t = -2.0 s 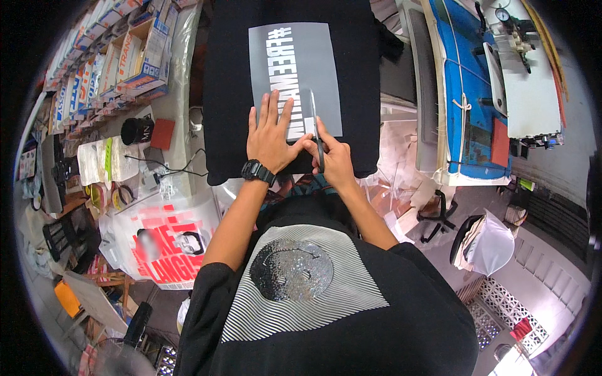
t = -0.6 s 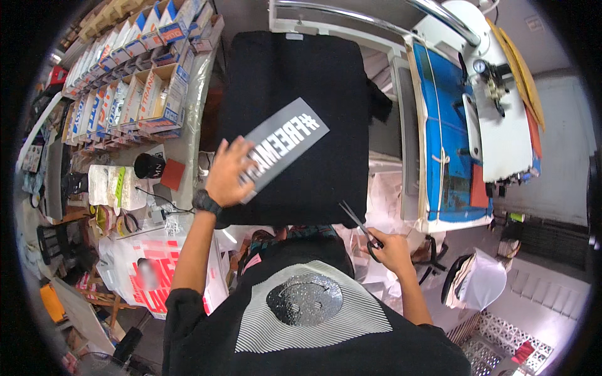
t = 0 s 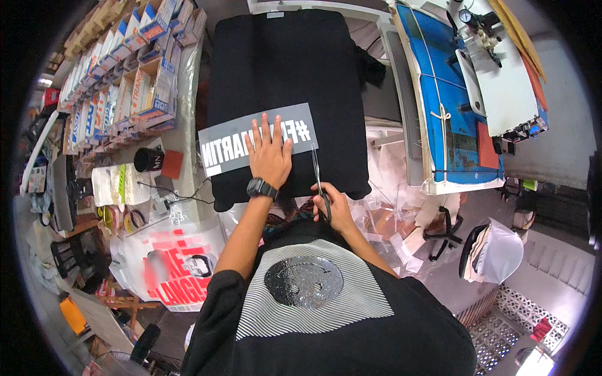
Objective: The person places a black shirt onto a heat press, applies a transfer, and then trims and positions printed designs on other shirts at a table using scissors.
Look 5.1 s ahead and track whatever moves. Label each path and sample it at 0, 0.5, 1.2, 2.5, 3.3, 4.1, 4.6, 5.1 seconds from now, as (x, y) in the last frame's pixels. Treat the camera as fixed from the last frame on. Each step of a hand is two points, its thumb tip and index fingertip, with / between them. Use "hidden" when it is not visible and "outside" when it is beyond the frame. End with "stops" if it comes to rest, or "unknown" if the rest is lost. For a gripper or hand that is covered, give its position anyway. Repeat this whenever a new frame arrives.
#FREEMARTIN transfer sheet: (259, 139) (258, 145) (258, 145) (258, 145) (276, 127) (289, 119) stops
black-handled scissors: (320, 186) (319, 190) (318, 191) (315, 123) (324, 205) (315, 198) (314, 191) (313, 192)
left hand: (288, 144)/(278, 122) (296, 153)/(284, 131) (304, 156)/(284, 131) (305, 158)/(281, 130) (286, 176)/(279, 148) (290, 160)/(284, 138) (293, 155)/(282, 128) (297, 158)/(282, 127)
right hand: (311, 197)/(312, 191) (310, 202)/(311, 196) (306, 202)/(311, 195) (299, 139)/(312, 116) (316, 226)/(321, 212) (307, 210)/(306, 201) stops

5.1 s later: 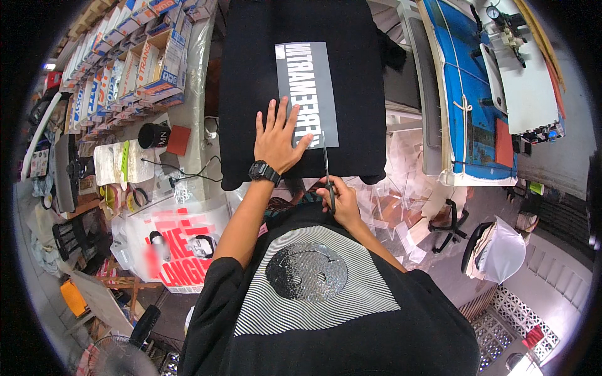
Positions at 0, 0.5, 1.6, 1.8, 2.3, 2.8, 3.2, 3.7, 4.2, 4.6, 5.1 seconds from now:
#FREEMARTIN transfer sheet: (307, 95) (307, 95) (307, 95) (307, 95) (307, 95) (307, 95) (307, 95) (297, 96) (317, 90) (338, 86) (321, 87)
black-handled scissors: (327, 174) (327, 163) (324, 123) (322, 115) (322, 101) (319, 66) (354, 140) (369, 176) (340, 169) (340, 170) (333, 172)
translucent film offcut strip: hidden hidden hidden hidden hidden (328, 97) (373, 114) hidden hidden hidden hidden
right hand: (316, 191)/(321, 179) (314, 177)/(327, 149) (310, 127)/(321, 109) (308, 119)/(320, 102) (306, 102)/(319, 89) (307, 67)/(319, 56) (356, 161)/(366, 138) (357, 189)/(365, 179) (329, 184)/(332, 170) (328, 172)/(330, 159) (322, 173)/(325, 162)

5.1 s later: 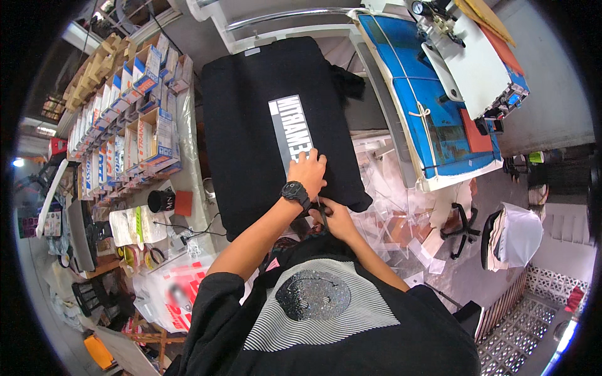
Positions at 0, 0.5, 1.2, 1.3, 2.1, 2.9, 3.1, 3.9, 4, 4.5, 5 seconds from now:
#FREEMARTIN transfer sheet: (293, 136) (270, 144) (276, 145) stops
black-handled scissors: (321, 209) (318, 216) (314, 218) (314, 217) (314, 211) (310, 204) (309, 201) (301, 182) (300, 179) (295, 168) (290, 155)
left hand: (326, 176)/(319, 165) (279, 179)/(270, 168) (285, 182)/(277, 163) (286, 182)/(278, 163) (290, 184)/(278, 163) (296, 187)/(278, 163) stops
right hand: (310, 212)/(312, 202) (315, 233)/(314, 224) (306, 229)/(307, 220) (306, 229)/(307, 220) (307, 228)/(310, 218) (301, 221)/(307, 192) (299, 215)/(307, 187) (290, 191)/(297, 169) (288, 188)/(295, 166) (281, 174)/(290, 155) (276, 160)/(285, 143)

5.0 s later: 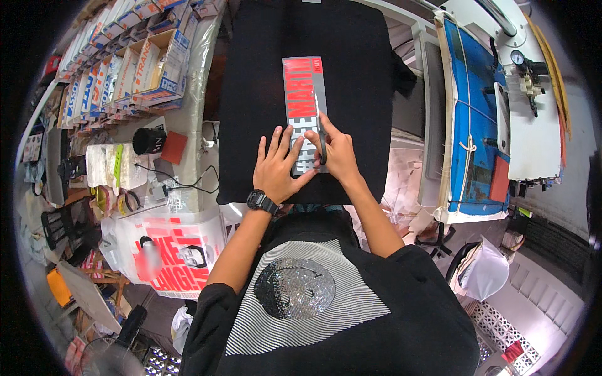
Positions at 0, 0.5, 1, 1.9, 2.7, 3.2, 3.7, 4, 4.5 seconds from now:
#FREEMARTIN transfer sheet: (305, 115) (305, 115) (305, 115) (296, 116) (291, 144) stops
black-handled scissors: (320, 131) (321, 120) (320, 119) (360, 195) (332, 201) (326, 200) (327, 197) (327, 196) (342, 219)
left hand: (312, 170)/(301, 138) (313, 173)/(302, 140) (313, 173)/(302, 139) (306, 141)/(301, 115) (314, 154)/(316, 135) stops
right hand: (305, 133)/(317, 114) (304, 121)/(316, 104) (303, 118)/(316, 101) (357, 221)/(349, 202) (328, 213)/(326, 204) (318, 212)/(320, 204) (316, 212)/(320, 202) (315, 212)/(320, 202) (326, 232)/(335, 217)

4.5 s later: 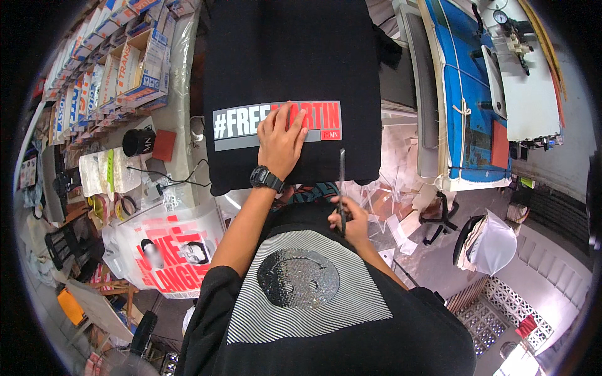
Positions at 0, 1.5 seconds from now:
black-handled scissors: (341, 199) (146, 220)
left hand: (303, 130)/(303, 112) (155, 248)/(153, 251)
right hand: (324, 212)/(332, 196) (208, 229)/(207, 223)

